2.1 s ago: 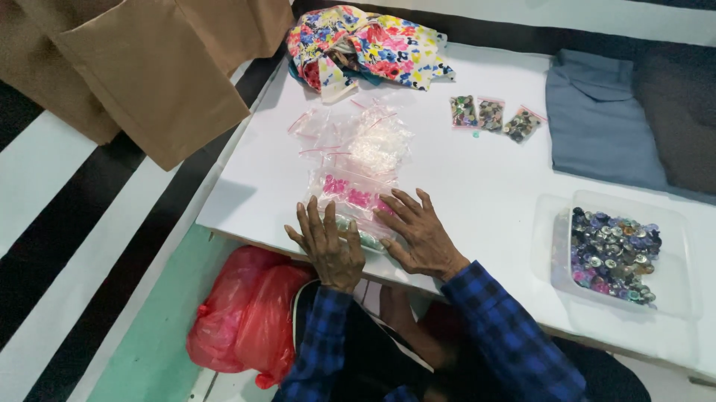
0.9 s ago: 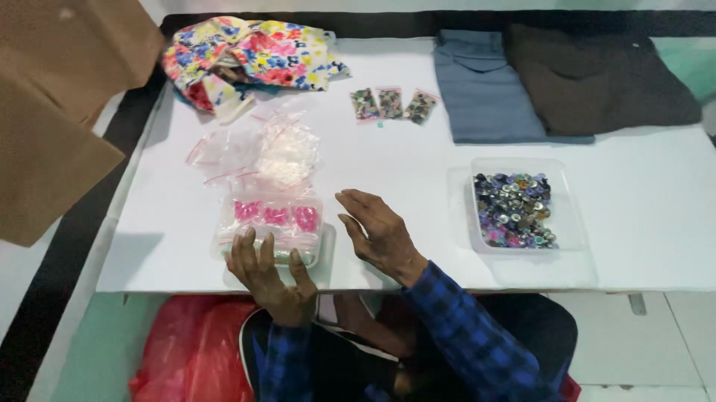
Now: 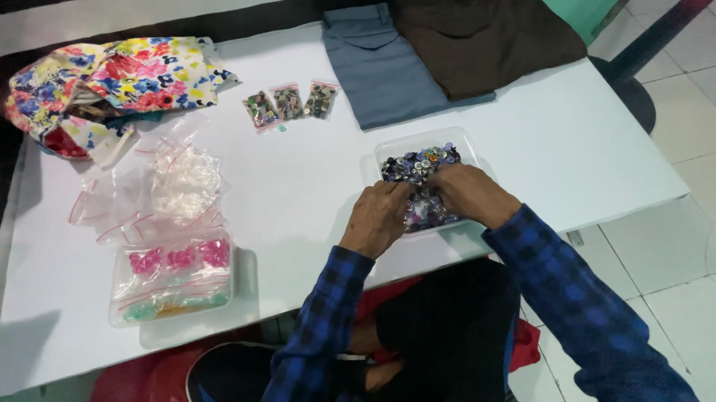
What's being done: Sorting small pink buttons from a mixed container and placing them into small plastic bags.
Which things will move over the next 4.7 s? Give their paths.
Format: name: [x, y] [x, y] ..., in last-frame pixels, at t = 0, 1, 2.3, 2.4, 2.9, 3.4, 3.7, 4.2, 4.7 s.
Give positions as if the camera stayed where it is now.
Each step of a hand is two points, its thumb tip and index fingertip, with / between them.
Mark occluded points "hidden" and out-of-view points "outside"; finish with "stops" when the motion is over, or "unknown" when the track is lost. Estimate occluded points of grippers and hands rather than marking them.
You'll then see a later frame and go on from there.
bunch of small pink buttons: hidden hidden hidden hidden hidden [421, 188] [402, 184] [306, 239] [315, 236]
left hand: [402, 199]/[410, 194] [411, 199]/[412, 201] [397, 191]/[397, 183] [400, 192]/[396, 185] [400, 190]/[395, 183] [408, 193]/[402, 188] [401, 197]/[397, 187] [307, 244]/[301, 240] [312, 244]/[307, 240]
right hand: [442, 192]/[435, 194] [420, 198]/[413, 200] [425, 192]/[417, 191] [413, 204]/[405, 201] [417, 222]/[408, 209] [416, 197]/[414, 183] [405, 185]/[398, 176] [311, 238]/[311, 233] [313, 245]/[308, 229]

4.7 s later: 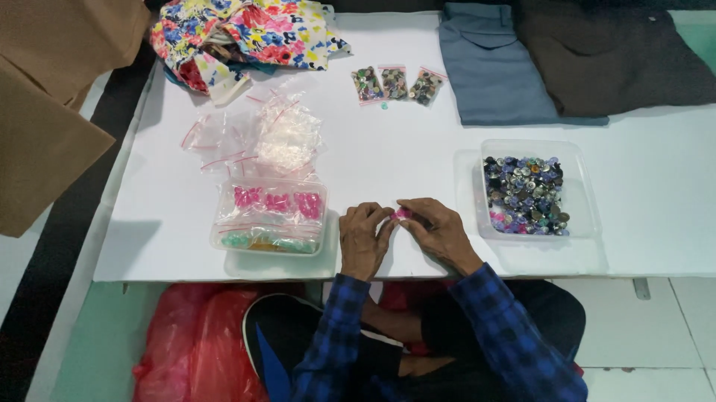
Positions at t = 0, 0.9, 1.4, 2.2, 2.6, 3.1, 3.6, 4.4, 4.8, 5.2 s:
left hand: [397, 220]/[393, 215] [396, 220]/[393, 214] [399, 219]/[396, 207] [492, 192]/[499, 187] [490, 182]/[501, 177] [498, 185]/[503, 180] [501, 180]/[509, 181] [503, 176]/[515, 172] [507, 171]/[523, 165] [508, 178]/[521, 165]
right hand: [400, 221]/[399, 204] [403, 218]/[398, 206] [405, 227]/[402, 199] [490, 196]/[498, 190] [506, 186]/[507, 188] [502, 198]/[504, 195] [521, 207]/[530, 208] [517, 207]/[521, 206] [530, 188]/[525, 184] [532, 178]/[527, 164]

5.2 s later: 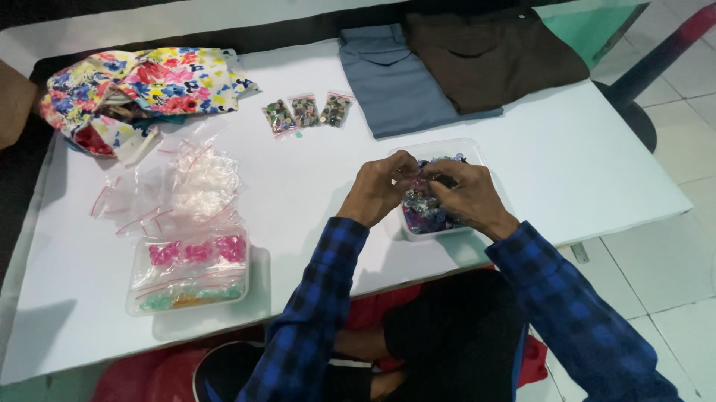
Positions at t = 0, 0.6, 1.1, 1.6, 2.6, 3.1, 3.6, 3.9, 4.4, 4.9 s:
left hand: [410, 185]/[417, 172] [409, 188]/[414, 184] [399, 183]/[407, 179] [317, 258]/[310, 254] [319, 255]/[316, 243] [318, 253]/[315, 239] stops
right hand: [429, 182]/[420, 170] [436, 186]/[429, 174] [423, 178]/[417, 165] [338, 254]/[336, 252] [325, 249]/[325, 239] [324, 249]/[320, 231] [323, 247]/[321, 236] [325, 253]/[322, 232] [329, 247]/[328, 233] [329, 249]/[329, 233]

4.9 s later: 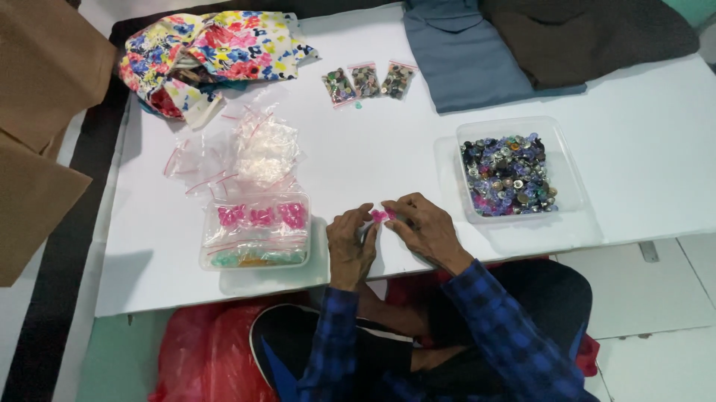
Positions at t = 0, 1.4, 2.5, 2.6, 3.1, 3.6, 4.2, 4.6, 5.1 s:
left hand: [378, 226]/[373, 205] [387, 222]/[376, 204] [478, 175]/[482, 180] [479, 174]/[486, 177] [480, 174]/[480, 183] [477, 176]/[476, 176] [497, 171]/[497, 169] [483, 175]/[497, 153] [490, 176]/[496, 156]
right hand: [387, 222]/[387, 206] [401, 232]/[400, 209] [507, 182]/[502, 178] [506, 184]/[500, 179] [512, 185]/[511, 184] [496, 195]/[494, 194] [503, 171]/[498, 179] [508, 163]/[496, 173] [506, 164]/[501, 172]

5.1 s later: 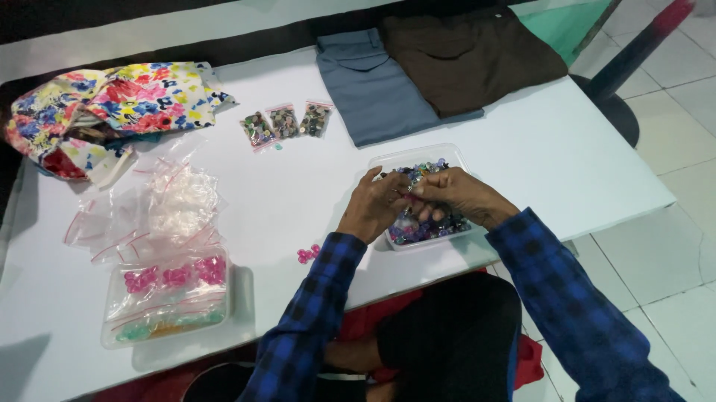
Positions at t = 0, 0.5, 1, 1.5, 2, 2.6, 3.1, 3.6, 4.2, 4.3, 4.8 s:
small clear zip bag: hidden hidden hidden hidden hidden hidden [203, 210] [202, 177] [286, 243] [290, 244] [275, 257]
left hand: [407, 204]/[408, 184] [355, 237]/[350, 236] [308, 269]/[304, 266] [303, 276]/[282, 249] [305, 275]/[295, 248] [267, 259]/[252, 241] [267, 257]/[250, 236] [267, 253]/[252, 238] [275, 261]/[274, 255] [275, 260]/[271, 257] [288, 266]/[287, 257]
right hand: [414, 193]/[412, 200] [358, 236]/[350, 224] [311, 272]/[305, 264] [313, 274]/[313, 242] [312, 270]/[306, 249] [272, 242]/[273, 236] [207, 205]/[221, 196] [210, 169]/[212, 168] [307, 228]/[308, 224] [306, 230]/[317, 211] [304, 272]/[293, 242]

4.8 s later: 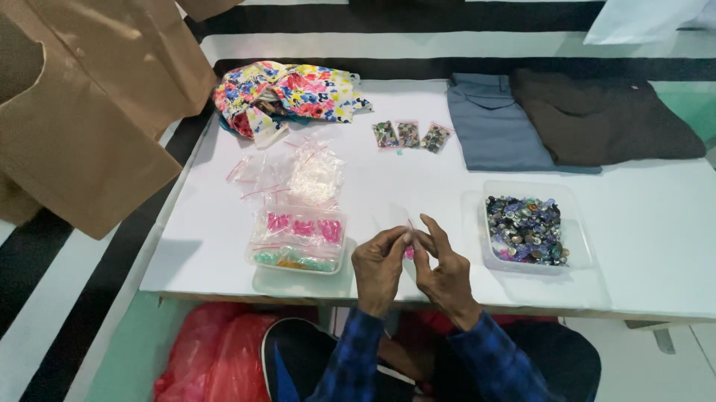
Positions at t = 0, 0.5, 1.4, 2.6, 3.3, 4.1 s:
small clear zip bag: [401, 224] [398, 218] [398, 240] [388, 242] stops
left hand: [410, 235]/[410, 228] [403, 236]/[408, 223] [391, 246]/[394, 243] [386, 244]/[383, 239] [375, 238]/[372, 234] [381, 241]/[378, 237]
right hand: [418, 245]/[421, 216] [428, 251]/[412, 246] [416, 252]/[408, 232] [396, 238]/[394, 222] [417, 249]/[409, 243] [401, 235]/[399, 223]

